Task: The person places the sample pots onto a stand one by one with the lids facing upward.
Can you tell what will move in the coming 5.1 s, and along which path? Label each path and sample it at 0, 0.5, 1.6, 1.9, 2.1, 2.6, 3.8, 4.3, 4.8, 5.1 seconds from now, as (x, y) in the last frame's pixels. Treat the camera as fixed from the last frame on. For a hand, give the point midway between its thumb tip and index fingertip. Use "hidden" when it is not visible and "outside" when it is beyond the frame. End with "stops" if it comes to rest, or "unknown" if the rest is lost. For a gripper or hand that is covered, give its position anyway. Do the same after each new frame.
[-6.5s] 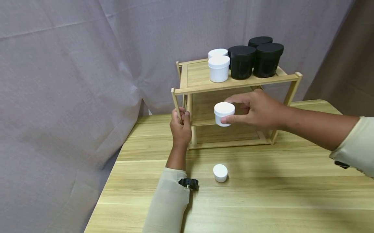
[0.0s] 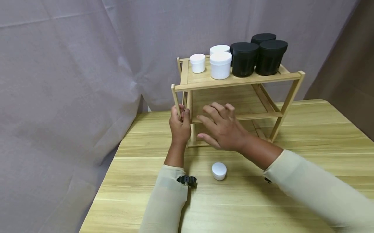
right hand: (205, 126) (218, 130) (222, 155) (222, 160) (223, 162) (227, 171) (226, 173) (226, 174) (224, 172) (224, 170)

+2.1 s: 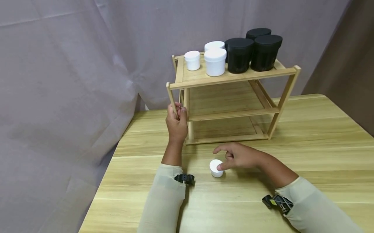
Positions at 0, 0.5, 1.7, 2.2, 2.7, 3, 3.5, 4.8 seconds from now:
small white sample pot: (216, 168) (216, 168) (216, 168) (217, 169) (217, 169) (216, 167) (216, 161) (224, 145)
right hand: (221, 160) (225, 168) (224, 170) (223, 171) (222, 170) (221, 167) (221, 163) (227, 147)

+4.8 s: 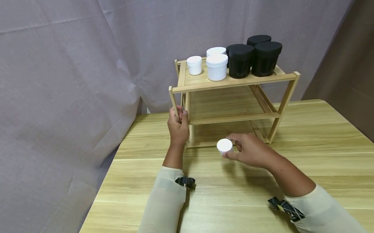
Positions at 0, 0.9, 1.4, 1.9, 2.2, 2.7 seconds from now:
small white sample pot: (225, 148) (227, 129) (223, 118) (216, 115) (212, 111) (201, 97)
right hand: (228, 150) (230, 130) (225, 120) (220, 116) (216, 112) (206, 100)

